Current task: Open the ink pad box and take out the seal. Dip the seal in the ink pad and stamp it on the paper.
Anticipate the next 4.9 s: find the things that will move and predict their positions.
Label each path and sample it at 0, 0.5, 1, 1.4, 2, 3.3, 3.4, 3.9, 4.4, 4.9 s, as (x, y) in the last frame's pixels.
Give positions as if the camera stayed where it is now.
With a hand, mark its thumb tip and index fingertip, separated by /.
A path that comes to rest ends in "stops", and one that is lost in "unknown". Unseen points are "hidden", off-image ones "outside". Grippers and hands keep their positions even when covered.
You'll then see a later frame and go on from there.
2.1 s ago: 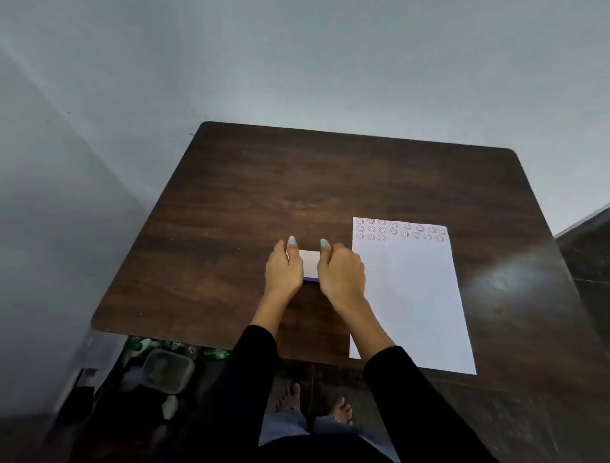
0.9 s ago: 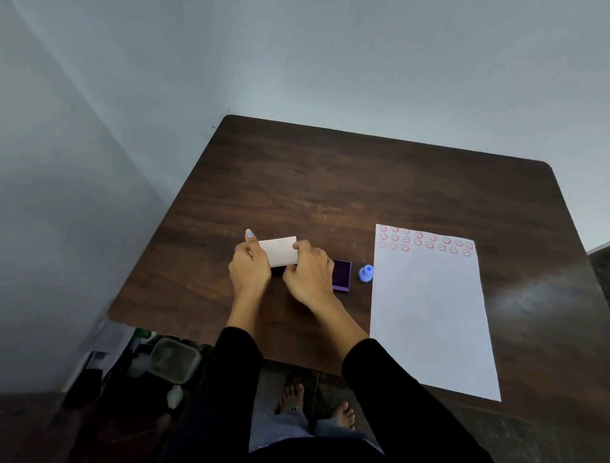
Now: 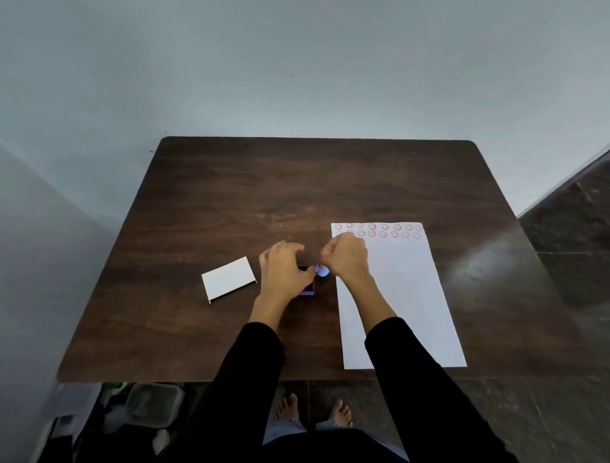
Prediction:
small blue stamp seal: (323, 269) (322, 256) (338, 229) (346, 224) (317, 248) (286, 276) (286, 275) (286, 275) (347, 234) (389, 232)
round blue stamp cap: (322, 274) (318, 261) (330, 279) (335, 296) stops
left hand: (314, 264)/(302, 246) (323, 263)/(314, 256) (337, 282)/(328, 275) (346, 300)/(317, 266) (311, 294)/(261, 265) (296, 296)/(261, 267) (296, 296)/(261, 267) (295, 296)/(261, 266) (310, 269)/(267, 244) (335, 234)/(305, 214)
right hand: (327, 263)/(325, 257) (319, 246)/(327, 250) (340, 227)/(338, 228) (349, 222)/(335, 220) (315, 247)/(319, 243) (282, 275)/(288, 271) (281, 274)/(288, 270) (280, 273)/(289, 267) (344, 231)/(348, 234) (389, 231)/(380, 235)

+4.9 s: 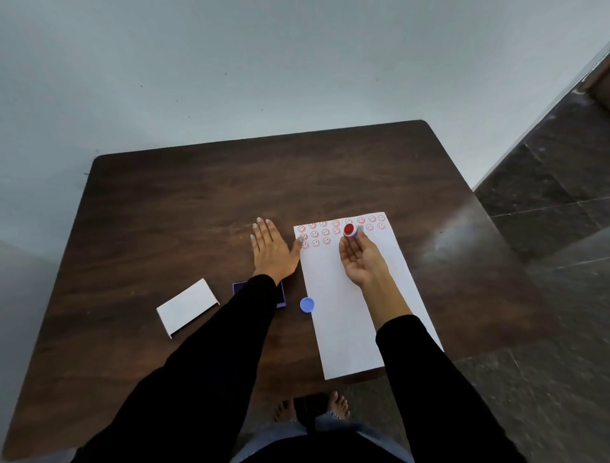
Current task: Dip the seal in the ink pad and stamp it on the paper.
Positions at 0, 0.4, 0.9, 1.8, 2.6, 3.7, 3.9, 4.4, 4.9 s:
small blue stamp seal: (351, 230) (355, 231) (352, 232) (341, 235) (340, 235) (340, 236) (350, 225) (357, 215) (324, 230)
left hand: (299, 238)/(265, 221) (301, 230)/(267, 213) (301, 230)/(270, 212) (302, 230)/(270, 211) (303, 230)/(271, 211) (303, 231)/(271, 212) (303, 230)/(271, 212) (304, 233)/(286, 224) (313, 309)/(304, 289)
right hand: (352, 228)/(344, 232) (356, 225)/(357, 229) (344, 232)/(354, 228) (336, 237)/(345, 230) (333, 233)/(343, 230) (331, 234)/(342, 232) (339, 224)/(349, 223) (352, 207)/(355, 213) (318, 221)/(323, 228)

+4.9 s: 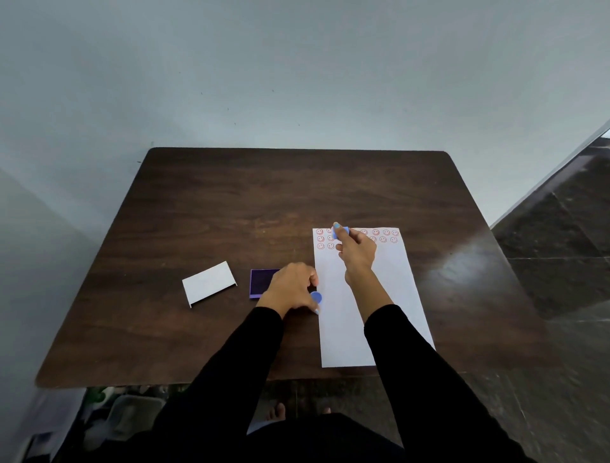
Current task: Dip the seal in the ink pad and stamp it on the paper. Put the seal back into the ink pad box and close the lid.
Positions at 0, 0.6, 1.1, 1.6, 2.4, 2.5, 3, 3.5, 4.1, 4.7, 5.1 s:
white ink pad lid: (210, 283) (210, 283) (210, 283) (210, 283) (210, 283) (210, 283) (210, 283) (209, 280) (242, 266) (273, 277) (273, 278)
small blue stamp seal: (340, 232) (323, 236) (310, 234) (302, 239) (306, 260) (306, 262) (309, 266) stops
round blue stamp cap: (315, 298) (308, 252) (302, 240) (295, 245) (303, 266) (303, 268) (307, 271) stops
left hand: (320, 303)/(315, 285) (312, 257)/(306, 245) (307, 245)/(300, 234) (300, 249)/(286, 235) (270, 264)/(264, 248) (265, 264)/(261, 249) (250, 265)/(249, 253) (190, 276)/(187, 282) (221, 283)/(209, 275) (249, 289)/(235, 275) (252, 290)/(238, 275)
right hand: (335, 224)/(339, 230) (318, 230)/(324, 230) (300, 235)/(314, 226) (298, 243)/(304, 234) (307, 262)/(306, 254) (306, 264)/(305, 256) (304, 272)/(307, 257) (236, 298)/(233, 266) (257, 288)/(260, 263) (288, 290)/(295, 275) (289, 291)/(294, 278)

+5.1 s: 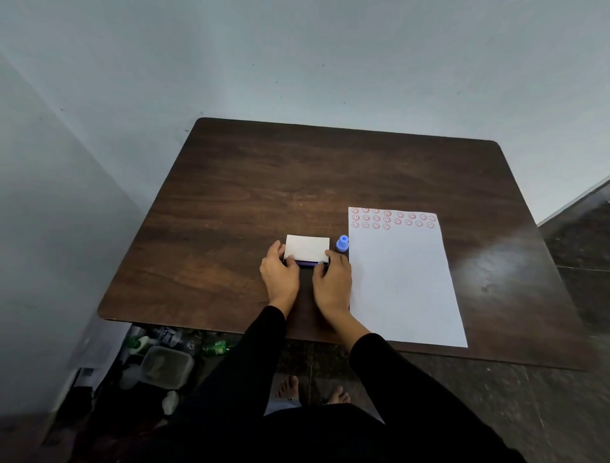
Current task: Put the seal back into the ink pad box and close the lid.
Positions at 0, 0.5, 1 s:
left hand: (287, 257)/(275, 242) (293, 260)/(284, 245) (300, 268)/(288, 249)

